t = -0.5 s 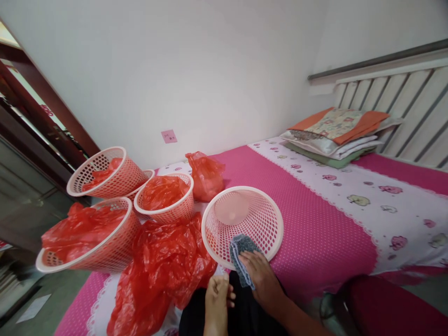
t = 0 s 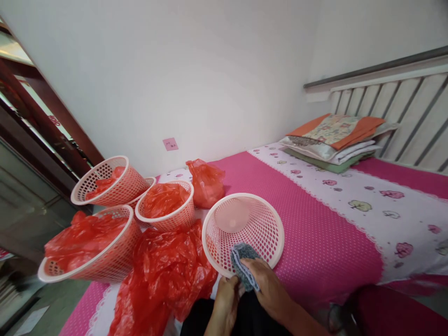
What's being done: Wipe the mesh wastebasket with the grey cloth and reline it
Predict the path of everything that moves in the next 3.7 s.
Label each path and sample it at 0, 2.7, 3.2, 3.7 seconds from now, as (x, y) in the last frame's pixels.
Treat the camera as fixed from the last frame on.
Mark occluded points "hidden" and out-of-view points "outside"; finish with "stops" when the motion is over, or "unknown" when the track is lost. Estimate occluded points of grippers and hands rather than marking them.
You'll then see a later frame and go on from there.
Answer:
grey cloth: (243, 263) hidden (225, 268) (243, 264)

